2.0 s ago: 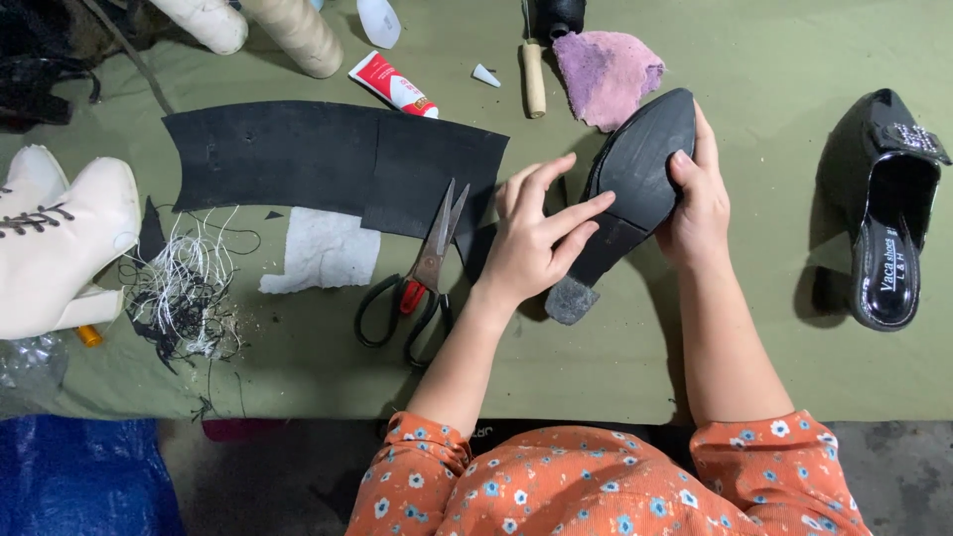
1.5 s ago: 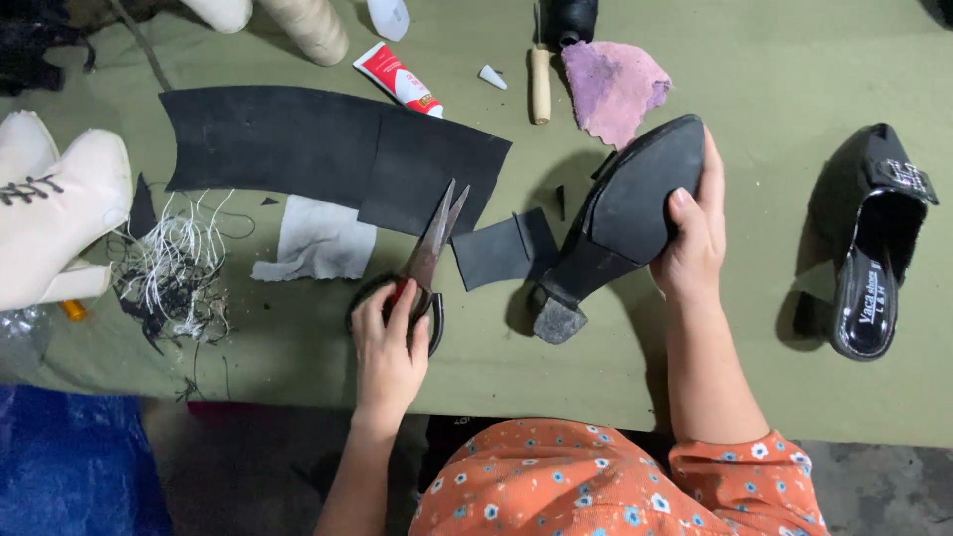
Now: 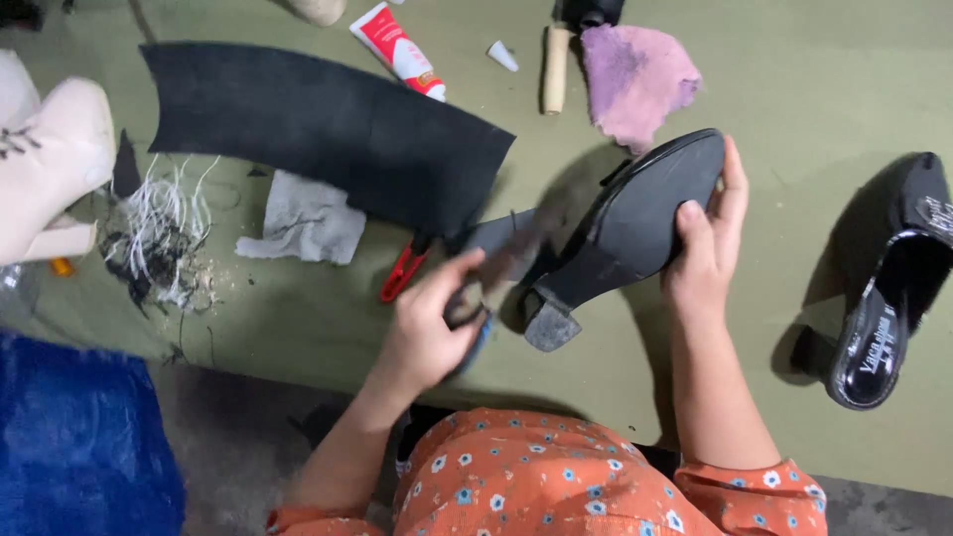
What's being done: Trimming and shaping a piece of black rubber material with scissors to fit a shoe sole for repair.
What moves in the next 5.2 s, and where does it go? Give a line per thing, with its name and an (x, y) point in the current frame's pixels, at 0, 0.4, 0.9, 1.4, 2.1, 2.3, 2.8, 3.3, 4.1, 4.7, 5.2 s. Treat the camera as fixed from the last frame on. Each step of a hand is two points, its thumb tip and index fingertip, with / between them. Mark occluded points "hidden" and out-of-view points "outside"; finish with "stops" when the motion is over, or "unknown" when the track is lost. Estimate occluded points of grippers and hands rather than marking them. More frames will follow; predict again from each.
large black-handled scissors: (494, 271) (435, 237) (536, 162) (553, 151) (547, 168) (531, 170) (468, 153) (434, 222) (474, 230) (474, 229) (483, 230)
pointed black rubber sole piece: (658, 205) (612, 195) (609, 210) (612, 207) (619, 201) (625, 200) (614, 179) (624, 143) (615, 163) (610, 170) (631, 176)
black mule shoe with worn heel: (625, 241) (581, 234) (580, 250) (582, 249) (589, 245) (595, 246) (590, 250) (548, 259) stops
left hand: (482, 313)/(482, 259) (417, 241)/(439, 240) (552, 219)/(517, 161) (573, 210)/(542, 150) (566, 226)/(540, 174) (573, 221)/(539, 163) (544, 207)/(500, 136) (441, 280)/(409, 185) (456, 289)/(457, 190) (450, 285)/(459, 197) (456, 286)/(466, 195)
right hand: (694, 205)/(734, 148) (636, 196)/(678, 118) (634, 225)/(720, 139) (635, 214)/(710, 134) (651, 207)/(699, 138) (659, 204)/(705, 136) (698, 217)/(698, 111) (610, 138)/(615, 127) (582, 167)/(596, 145) (569, 168)/(579, 151) (552, 190)/(585, 161)

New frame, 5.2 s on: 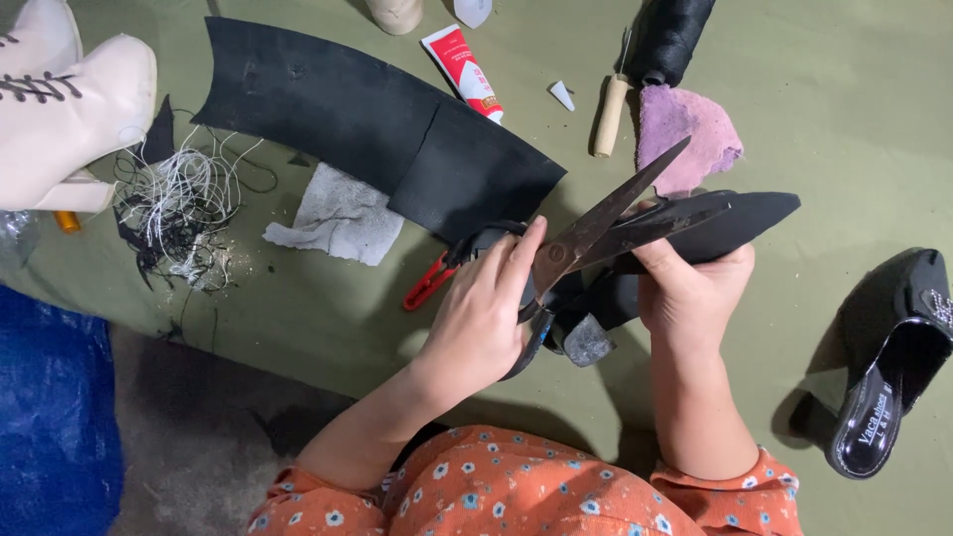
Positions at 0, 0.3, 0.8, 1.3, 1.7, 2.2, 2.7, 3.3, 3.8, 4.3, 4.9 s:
large black-handled scissors: (557, 256) (555, 253) (561, 257) (564, 260) (564, 258) (558, 260) (572, 254) (567, 256) (570, 255) (577, 251) (575, 247)
pointed black rubber sole piece: (703, 228) (706, 228) (703, 232) (707, 231) (699, 243) (687, 238) (694, 241) (682, 246) (689, 242) (684, 238) (669, 239)
left hand: (510, 305)/(542, 220) (509, 300)/(543, 227) (514, 299)/(548, 223) (515, 304)/(550, 233) (517, 300)/(549, 219) (509, 297)/(542, 229) (519, 292)/(556, 216) (519, 296)/(552, 214) (517, 290)/(556, 225) stops
right hand: (621, 228)/(658, 207) (621, 227)/(661, 209) (619, 231)/(658, 215) (624, 229)/(664, 214) (614, 237)/(650, 223) (635, 231)/(663, 207) (643, 225)/(670, 204) (633, 229)/(659, 208) (644, 226)/(670, 206) (647, 229)/(667, 211) (642, 233)/(654, 227)

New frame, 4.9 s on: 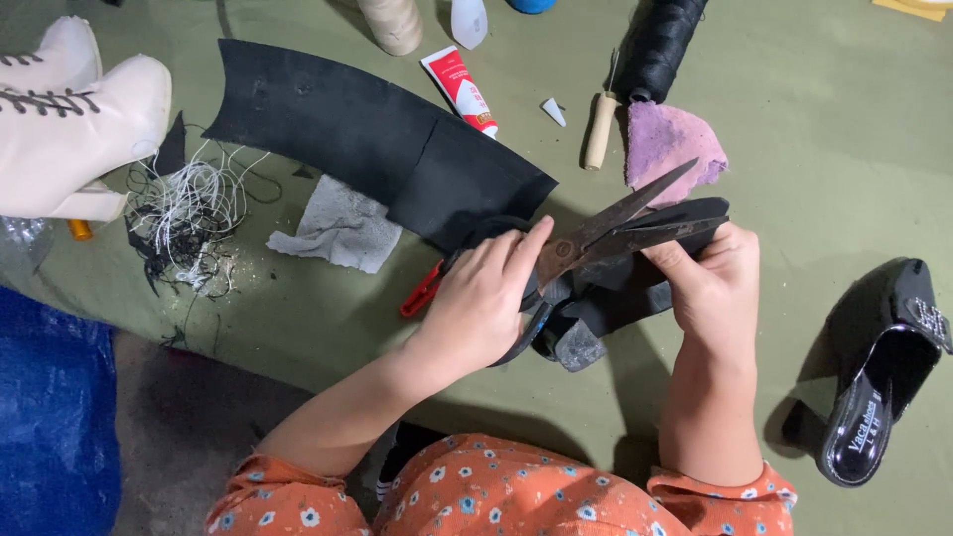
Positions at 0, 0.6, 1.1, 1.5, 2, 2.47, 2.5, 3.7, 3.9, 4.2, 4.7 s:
large black-handled scissors: (563, 250) (568, 246) (569, 243) (570, 246) (498, 231) (515, 235) (519, 235) (579, 243) (583, 247) (588, 253) (592, 263)
pointed black rubber sole piece: (652, 243) (649, 241) (656, 237) (657, 238) (662, 229) (674, 225) (675, 226) (729, 215) (735, 219) (748, 224) (764, 223)
left hand: (509, 289)/(544, 220) (513, 286)/(546, 209) (515, 277)/(550, 211) (516, 280)/(550, 214) (510, 228)/(523, 222) (485, 303)/(506, 212) (486, 302)/(507, 215) (536, 286)/(569, 207) (537, 283)/(572, 209) (536, 283)/(575, 212) (542, 294)/(583, 233)
right hand: (626, 237)/(638, 231) (631, 233)/(641, 219) (640, 230)/(648, 221) (629, 233)/(642, 224) (671, 207)/(655, 202) (715, 195)/(685, 171) (711, 198)/(683, 170) (659, 225)/(669, 211) (659, 228)/(668, 214) (668, 228)/(677, 217) (684, 228)/(712, 193)

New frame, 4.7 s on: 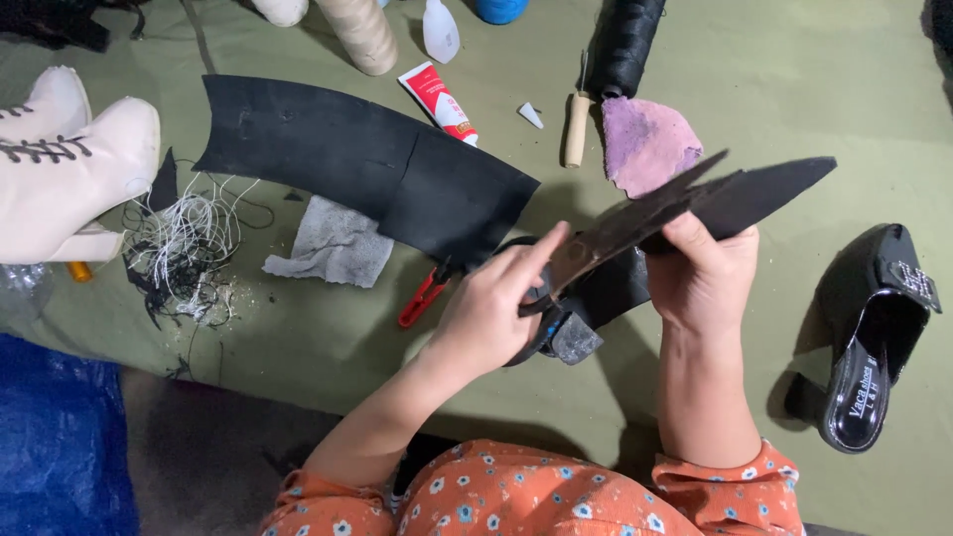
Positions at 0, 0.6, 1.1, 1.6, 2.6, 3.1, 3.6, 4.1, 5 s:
large black-handled scissors: (573, 253) (322, 263) (316, 273) (297, 296) (333, 265) (335, 265) (345, 261) (569, 242) (596, 249)
pointed black rubber sole piece: (737, 201) (696, 166) (679, 144) (602, 201) (770, 201) (676, 234) (652, 234) (635, 239) (636, 246)
left hand: (532, 290)/(564, 227) (332, 307)/(289, 263) (331, 304)/(275, 252) (473, 236)/(484, 193) (319, 322)/(290, 288) (300, 335)/(293, 281) (388, 335)/(350, 271) (506, 286)/(524, 184) (531, 296)/(572, 219)
right hand: (662, 213)/(685, 177) (747, 150)/(692, 114) (666, 145)/(675, 130) (625, 194)/(617, 196) (798, 196)/(806, 188) (705, 199)/(726, 152) (706, 183)/(698, 176) (670, 199)/(675, 191) (656, 224)/(663, 220)

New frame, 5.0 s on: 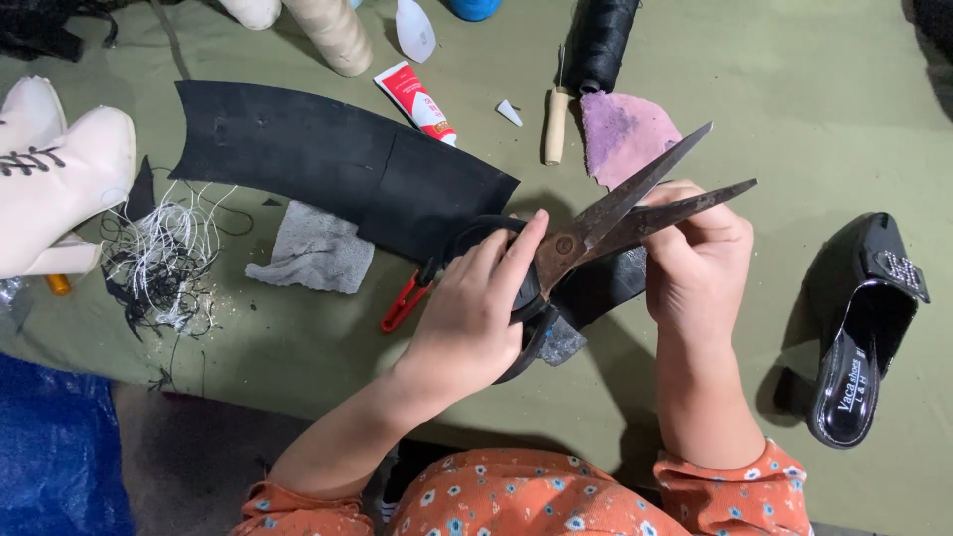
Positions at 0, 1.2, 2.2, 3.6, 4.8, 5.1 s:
large black-handled scissors: (563, 246) (567, 253) (572, 257) (345, 249) stops
pointed black rubber sole piece: (610, 241) (623, 239) (636, 243) (710, 223) (628, 221) (606, 220)
black mule shoe with worn heel: (603, 278) (603, 278) (603, 278) (603, 278) (601, 264) (585, 264)
left hand: (506, 296)/(543, 216) (506, 294)/(547, 222) (497, 289)/(546, 229) (631, 239)/(633, 177) (620, 238)/(617, 196) (603, 283)/(581, 206)
right hand: (630, 218)/(636, 214) (640, 220)/(652, 228) (671, 236)/(656, 239) (821, 155)/(730, 93) (660, 208)/(680, 171) (659, 194)/(645, 135)

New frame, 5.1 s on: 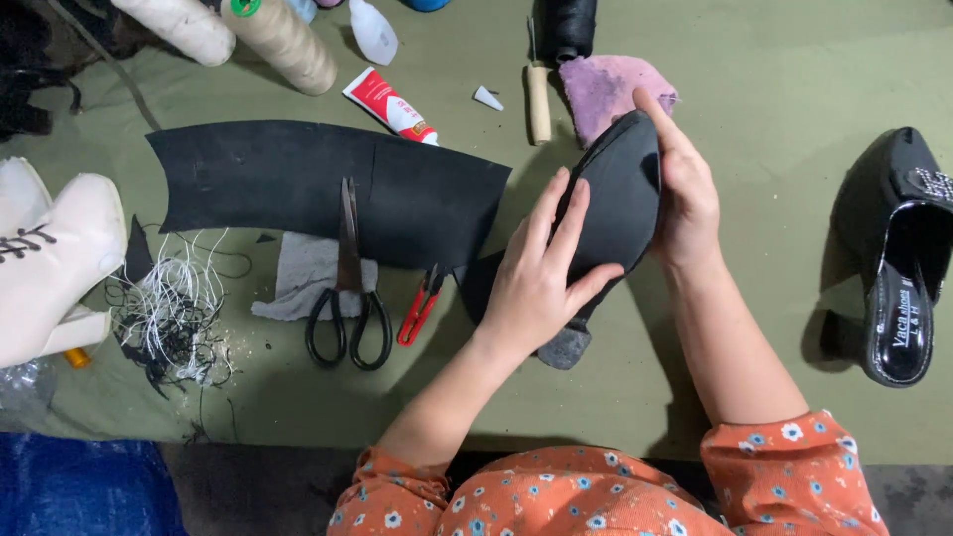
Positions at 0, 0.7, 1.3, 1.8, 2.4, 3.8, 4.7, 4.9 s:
pointed black rubber sole piece: (614, 197) (586, 208) (595, 179) (597, 177) (615, 196) (628, 194) (629, 185) (624, 183)
black mule shoe with worn heel: (599, 246) (577, 248) (588, 229) (588, 227) (600, 243) (605, 244) (611, 232) (608, 230)
left hand: (622, 264)/(584, 188) (617, 283)/(549, 208) (561, 236)/(567, 193) (577, 239)/(570, 181) (587, 258)/(584, 206) (688, 272)/(651, 160) (602, 257)/(576, 192) (632, 234)/(569, 146)
right hand: (667, 159)/(639, 97) (622, 175)/(596, 126) (629, 135)/(602, 109) (626, 137)/(600, 108) (651, 157)/(634, 109) (635, 169)/(647, 123) (660, 149)/(656, 113) (650, 145)/(649, 111)

